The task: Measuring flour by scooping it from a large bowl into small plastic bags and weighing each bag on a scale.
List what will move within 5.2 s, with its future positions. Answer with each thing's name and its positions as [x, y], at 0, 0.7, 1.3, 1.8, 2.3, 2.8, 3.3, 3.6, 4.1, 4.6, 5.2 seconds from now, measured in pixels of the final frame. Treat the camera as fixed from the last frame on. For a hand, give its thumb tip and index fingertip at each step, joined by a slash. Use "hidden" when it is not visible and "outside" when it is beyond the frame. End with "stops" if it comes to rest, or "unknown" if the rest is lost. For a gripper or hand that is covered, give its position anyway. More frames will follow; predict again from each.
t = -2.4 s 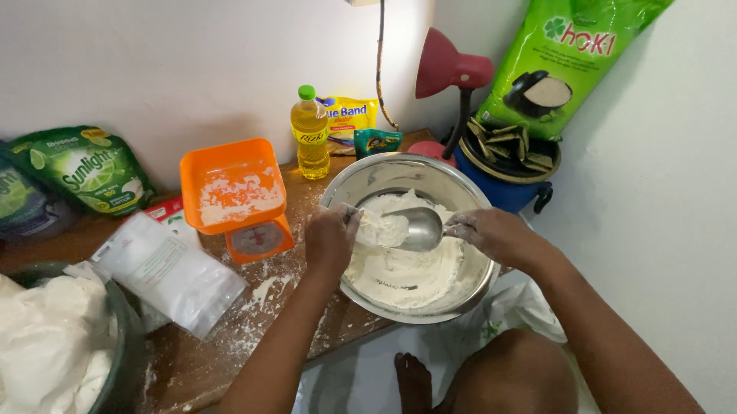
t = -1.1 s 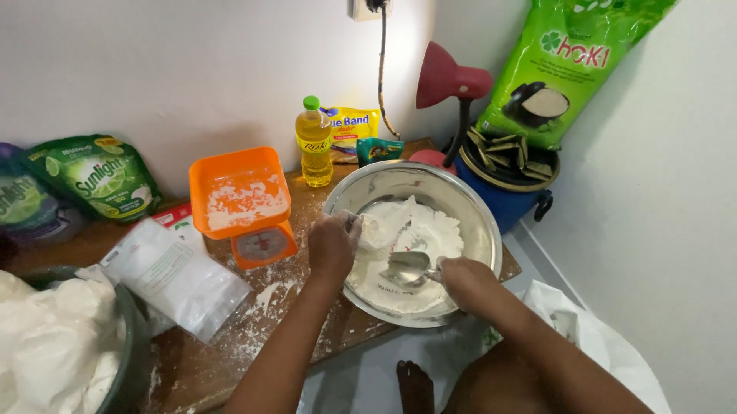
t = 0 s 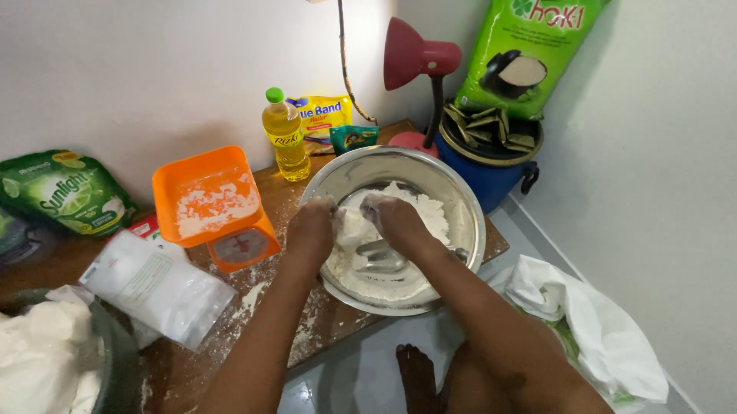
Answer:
small clear plastic bag of flour: [354, 224] [359, 223] [362, 209] [221, 157] [194, 185] [198, 189] [196, 192] [197, 193] [200, 184] [199, 207] [201, 214]
left hand: [338, 217]/[337, 211] [338, 205]/[336, 214] [340, 192]/[339, 201] [182, 138]/[191, 146] [157, 173]/[165, 178] [165, 171]/[166, 177] [168, 181]/[164, 185] [174, 191]/[189, 195] [176, 184]/[183, 184] [186, 201]/[190, 209] [189, 212]/[184, 213]
right hand: [365, 212]/[366, 205] [382, 226]/[380, 218] [390, 199]/[388, 193] [245, 118]/[246, 115] [216, 157]/[211, 149] [219, 180]/[209, 160] [221, 193]/[212, 176] [221, 197]/[214, 188] [226, 190]/[218, 185] [224, 214]/[217, 209] [229, 230]/[218, 218]

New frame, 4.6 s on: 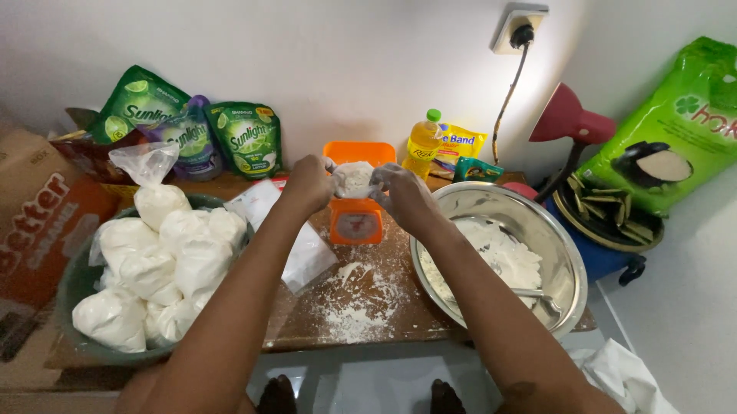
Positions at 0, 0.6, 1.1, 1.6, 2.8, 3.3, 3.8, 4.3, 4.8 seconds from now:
left hand: [344, 172]/[341, 180] [343, 182]/[334, 181] [345, 183]/[332, 180] [343, 183]/[333, 182] [340, 193]/[331, 178] [338, 197]/[329, 184] [338, 198]/[329, 185] [338, 195]/[329, 182] [336, 186]/[320, 171]
right hand: [374, 192]/[369, 186] [373, 206]/[367, 194] [373, 212]/[368, 197] [372, 215]/[366, 198] [371, 214]/[362, 190] [373, 215]/[362, 192] [375, 219]/[363, 197] [374, 221]/[364, 197] [376, 200]/[374, 169]

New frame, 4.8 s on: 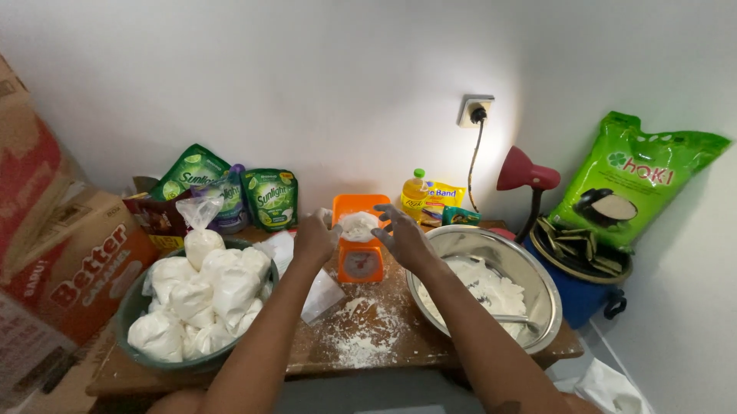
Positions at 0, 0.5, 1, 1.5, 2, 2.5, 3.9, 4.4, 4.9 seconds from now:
small clear plastic bag of flour: [358, 227] [356, 228] [359, 218] [362, 290] [369, 315] [363, 305] [372, 306] [363, 304] [362, 304]
left hand: [343, 226]/[330, 216] [345, 229]/[340, 223] [346, 206]/[343, 199] [353, 263]/[350, 258] [357, 305]/[354, 292] [353, 303]/[353, 289] [359, 301]/[351, 297] [355, 288]/[351, 284] [348, 292]/[350, 277]
right hand: [374, 233]/[372, 209] [366, 229]/[367, 217] [374, 201]/[376, 200] [378, 266]/[380, 266] [382, 304]/[385, 298] [369, 301]/[376, 293] [387, 298]/[390, 289] [385, 290]/[388, 281] [376, 288]/[382, 286]

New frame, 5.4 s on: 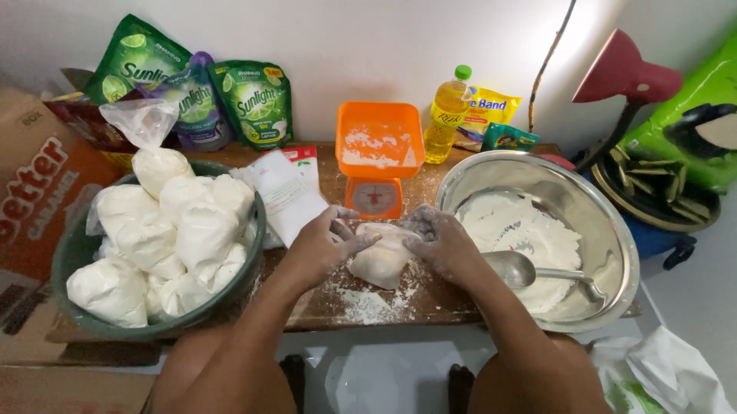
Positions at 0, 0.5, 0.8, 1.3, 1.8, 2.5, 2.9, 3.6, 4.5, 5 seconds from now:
left hand: [374, 241]/[356, 218] [368, 245]/[362, 240] [366, 247]/[358, 249] [370, 253]/[363, 237] [370, 235]/[367, 223] [358, 235]/[366, 219] [357, 226]/[366, 209] [365, 235]/[352, 234] [365, 223]/[351, 227] [364, 230]/[360, 237]
right hand: [404, 240]/[405, 232] [411, 235]/[414, 230] [408, 239]/[414, 236] [402, 232]/[407, 226] [406, 227]/[409, 225] [409, 224]/[410, 219] [397, 249]/[397, 231] [415, 229]/[412, 232] [417, 238]/[416, 229] [413, 251]/[410, 241]

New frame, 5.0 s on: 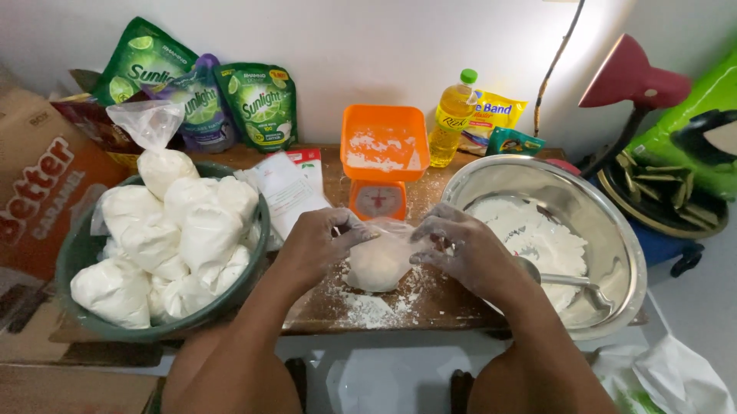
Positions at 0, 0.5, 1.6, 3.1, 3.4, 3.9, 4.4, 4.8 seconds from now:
small clear plastic bag of flour: [379, 258] [386, 256] [388, 260] [385, 250] [386, 252] [363, 247] [361, 244] [373, 257]
left hand: [368, 233]/[364, 240] [367, 232]/[365, 236] [377, 232]/[374, 239] [406, 281]/[391, 234] [420, 270]/[409, 243] [332, 197]/[349, 224] [323, 193]/[355, 219] [351, 198]/[359, 222]
right hand: [418, 255]/[414, 245] [439, 238]/[434, 230] [427, 248]/[426, 242] [421, 229]/[418, 226] [411, 229]/[408, 225] [364, 288]/[384, 222] [375, 280]/[384, 232] [395, 234]/[366, 248]

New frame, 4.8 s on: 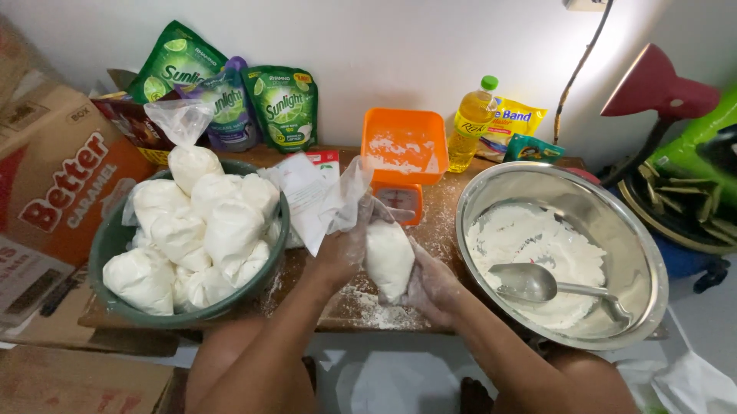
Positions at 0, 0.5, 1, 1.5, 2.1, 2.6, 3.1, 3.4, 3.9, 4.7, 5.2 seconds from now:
small clear plastic bag of flour: [388, 258] [374, 242] [385, 248] [378, 243] [392, 255] [386, 252] [359, 244] [238, 227] [183, 248] [170, 250] [180, 249]
left hand: [371, 198]/[376, 222] [332, 171]/[338, 190] [359, 192]/[347, 195] [356, 179]/[351, 200] [382, 211]/[402, 211] [378, 233]/[378, 193] [365, 277]/[348, 225] [224, 221]/[233, 212] [179, 253]/[171, 223] [191, 274]/[161, 241] [187, 282]/[161, 247]
right hand: [411, 236]/[382, 248] [379, 282]/[391, 232] [408, 251]/[388, 241] [378, 284]/[396, 228] [405, 256]/[386, 267] [370, 289]/[385, 234] [347, 279]/[351, 270] [229, 256]/[240, 252] [189, 277]/[211, 233] [168, 239]/[180, 226] [198, 238]/[197, 229]

